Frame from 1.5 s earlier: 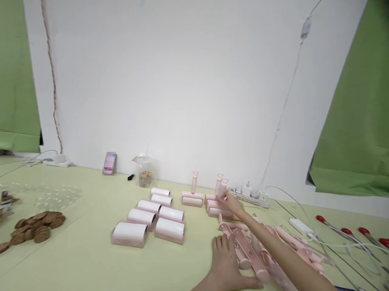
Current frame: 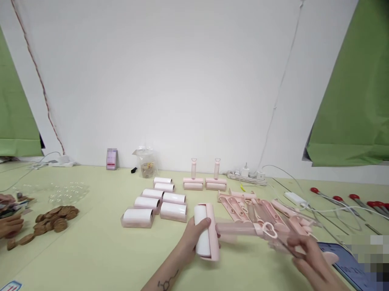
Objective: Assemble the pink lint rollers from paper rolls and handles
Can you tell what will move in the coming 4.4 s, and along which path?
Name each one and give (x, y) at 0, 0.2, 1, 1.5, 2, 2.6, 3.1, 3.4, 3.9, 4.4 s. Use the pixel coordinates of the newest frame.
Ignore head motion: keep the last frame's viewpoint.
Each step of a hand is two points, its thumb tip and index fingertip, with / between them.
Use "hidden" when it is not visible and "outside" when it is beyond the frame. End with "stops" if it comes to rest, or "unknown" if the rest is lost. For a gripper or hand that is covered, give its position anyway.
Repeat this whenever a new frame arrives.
pink roller frame: (213, 231) (225, 251) (231, 267) (230, 268) (230, 272) (230, 264) (230, 259) (230, 256) stops
white paper roll: (202, 230) (214, 248) (219, 257) (220, 259) (227, 254) (248, 246) (237, 235) (213, 217) (211, 220) (209, 220)
translucent roller handle: (238, 229) (253, 257) (249, 277) (253, 285) (251, 280) (259, 275) (265, 272) hidden hidden hidden
thin metal pry tool: (287, 247) (273, 232) (241, 245) (240, 242) (244, 246) (258, 253) (269, 259) (238, 228) (234, 228) (232, 223)
left hand: (210, 218)/(209, 223) (225, 238)/(219, 231) (233, 255)/(232, 243) (231, 258)/(230, 243) (238, 258)/(230, 246) (250, 249)/(243, 237) (243, 246)/(236, 230) (217, 220)/(212, 203) (215, 226)/(212, 208) (210, 224)/(209, 207)
right hand: (288, 247)/(284, 243) (288, 254)/(277, 240) (254, 259)/(240, 234) (250, 254)/(233, 237) (258, 264)/(242, 239) (262, 251)/(252, 236) (279, 282)/(277, 275) (247, 236)/(238, 228) (240, 234)/(232, 229) (242, 231)/(235, 225)

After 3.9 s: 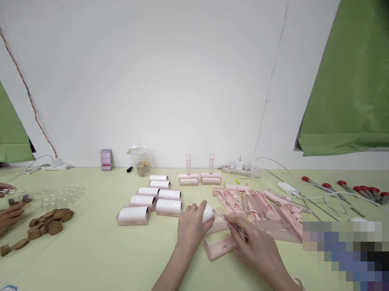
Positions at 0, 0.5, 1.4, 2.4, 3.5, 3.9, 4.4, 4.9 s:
white paper roll: (204, 213) (201, 213) (190, 185) (199, 192) (168, 217) stops
translucent roller cover: (219, 224) (219, 224) (219, 224) (219, 224) (169, 224) stops
translucent roller handle: hidden hidden (260, 265) (260, 265) (253, 261) (222, 225) (216, 210) (221, 225)
thin metal pry tool: (226, 220) (225, 215) hidden hidden (257, 249) hidden hidden hidden
left hand: (209, 218)/(206, 202) (204, 218)/(203, 201) (196, 186)/(189, 178) (203, 193)/(198, 184) (169, 224)/(177, 211) (227, 199)/(237, 212) (218, 206)/(221, 208) (221, 240)/(214, 237)
right hand: (232, 224)/(224, 221) (234, 222)/(228, 217) (229, 180)/(223, 183) (223, 201)/(231, 213) (262, 267)/(263, 260) (236, 224)/(223, 218) (233, 202)/(228, 200) (224, 218)/(238, 236)

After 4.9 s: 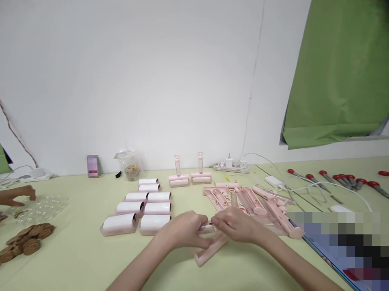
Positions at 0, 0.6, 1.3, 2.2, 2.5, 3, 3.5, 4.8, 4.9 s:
pink roller frame: (211, 251) (222, 243) (233, 196) hidden hidden hidden hidden hidden hidden
translucent roller handle: (207, 229) (236, 200) hidden hidden hidden hidden hidden hidden hidden
pink roller frame: (201, 175) (201, 175) (201, 175) (212, 201) (209, 220) (212, 205) (202, 221) (204, 227) (206, 229)
white paper roll: (201, 179) (201, 179) (201, 179) (211, 211) (208, 230) (207, 212) (191, 222) (193, 227) (194, 229)
translucent roller cover: (201, 182) (201, 182) (201, 182) (210, 216) (207, 235) (202, 228) (188, 224) stops
translucent roller handle: (201, 164) (201, 164) (201, 164) (214, 181) (211, 198) (239, 198) (219, 213) (226, 226) (228, 229)
thin metal pry tool: hidden hidden (246, 186) hidden hidden hidden (261, 222) hidden hidden
left hand: (208, 244)/(202, 241) (219, 266)/(218, 242) (239, 194)/(228, 184) (211, 215)/(196, 195) (207, 238)/(195, 208) (197, 216)/(188, 196) (203, 216)/(199, 212) (205, 224)/(207, 222) (208, 226)/(208, 225)
right hand: (211, 220)/(225, 237) (239, 203)/(234, 193) (243, 188)/(246, 191) (206, 186)/(216, 192) (204, 206)/(214, 212) (234, 196)/(233, 192) (262, 225)/(257, 237) (249, 195)/(250, 191) (251, 194)/(254, 192)

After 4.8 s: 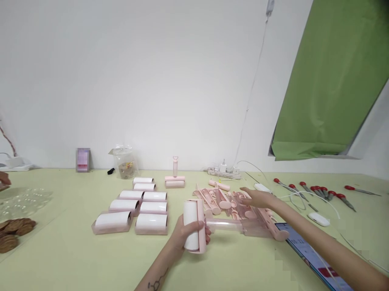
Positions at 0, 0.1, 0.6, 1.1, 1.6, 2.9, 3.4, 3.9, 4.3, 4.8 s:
pink roller frame: (201, 226) (202, 229) (210, 238) (214, 245) (227, 231) (228, 228) stops
white paper roll: (191, 226) (193, 228) (202, 232) (207, 236) (218, 230) (180, 216) (173, 214) (190, 213) (189, 215) (193, 217)
translucent roller handle: (224, 225) (225, 228) (223, 237) (223, 242) (233, 235) (255, 240) stops
thin metal pry tool: hidden hidden (217, 216) hidden hidden (205, 246) (194, 213) (205, 211) (205, 212) (215, 211)
left hand: (204, 222)/(205, 222) (207, 225)/(205, 224) (214, 237)/(209, 229) (216, 241)/(215, 230) (227, 235)/(222, 227) (180, 201)/(180, 205) (175, 201)/(176, 203) (195, 213)/(190, 200) (194, 215)/(189, 202) (197, 220)/(192, 206)
right hand: (242, 199)/(242, 195) (244, 198)/(246, 196) (227, 223)/(219, 217) (236, 232)/(214, 213) (238, 227)/(223, 212) (212, 249)/(214, 252) (196, 211)/(196, 216) (208, 213)/(201, 210) (209, 215)/(201, 210) (218, 211)/(219, 223)

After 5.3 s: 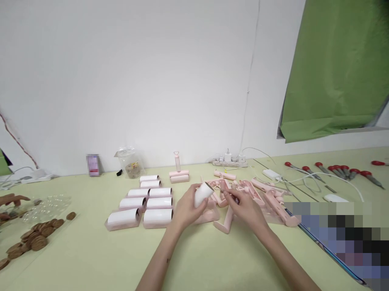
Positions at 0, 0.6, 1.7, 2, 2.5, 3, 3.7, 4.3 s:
pink roller frame: (227, 221) (227, 221) (230, 204) (227, 210) (220, 191) hidden hidden hidden
white paper roll: (202, 194) (198, 186) (128, 234) stops
translucent roller handle: (247, 231) (247, 231) (251, 227) (248, 239) (268, 184) hidden hidden hidden
pink roller frame: (179, 173) (179, 173) (179, 173) (179, 173) (179, 173) (179, 173) (180, 164) (208, 203)
white paper roll: (179, 178) (179, 178) (179, 178) (179, 178) (179, 178) (179, 178) (180, 168) (207, 210)
translucent roller cover: (179, 180) (179, 180) (179, 180) (179, 180) (179, 180) (179, 180) (180, 171) (208, 218)
translucent roller handle: (177, 162) (177, 162) (177, 162) (177, 162) (177, 162) (177, 162) (188, 152) (214, 191)
left hand: (204, 199)/(201, 187) (202, 189)/(200, 176) (239, 204)/(236, 203) (235, 211)/(233, 206) (223, 191)/(219, 187) (224, 189)/(212, 177) (220, 207)/(200, 183) (215, 223)/(200, 200)
right hand: (226, 193)/(222, 195) (229, 190)/(226, 191) (255, 228)/(249, 223) (257, 241)/(231, 217) (279, 198)/(274, 198) unknown

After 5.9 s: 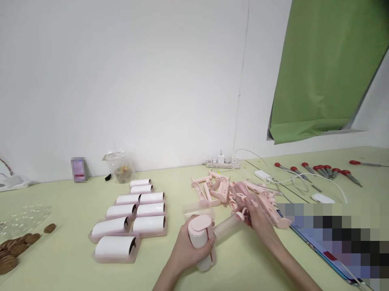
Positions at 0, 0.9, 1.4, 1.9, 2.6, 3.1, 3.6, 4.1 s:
pink roller frame: (208, 236) (208, 240) (212, 241) (215, 245) (231, 236) (232, 239) (228, 233) hidden
white paper roll: (200, 242) (197, 242) (202, 239) (207, 240) (219, 223) (219, 219) (192, 210) (186, 212)
translucent roller handle: (227, 226) (226, 235) (223, 243) (222, 248) hidden hidden hidden hidden
thin metal pry tool: hidden hidden (212, 218) hidden hidden hidden hidden (199, 210)
left hand: (213, 238)/(209, 224) (209, 228)/(202, 220) (212, 234)/(208, 220) (218, 235)/(213, 223) (229, 216)/(217, 211) (228, 215)/(218, 210) (204, 207)/(193, 201) (191, 212)/(185, 201)
right hand: (242, 203)/(238, 215) (237, 185)/(244, 186) (223, 222)/(215, 217) (238, 237)/(211, 214) (239, 215)/(218, 195) (235, 213)/(217, 199) (225, 205)/(223, 205) (201, 214)/(201, 215)

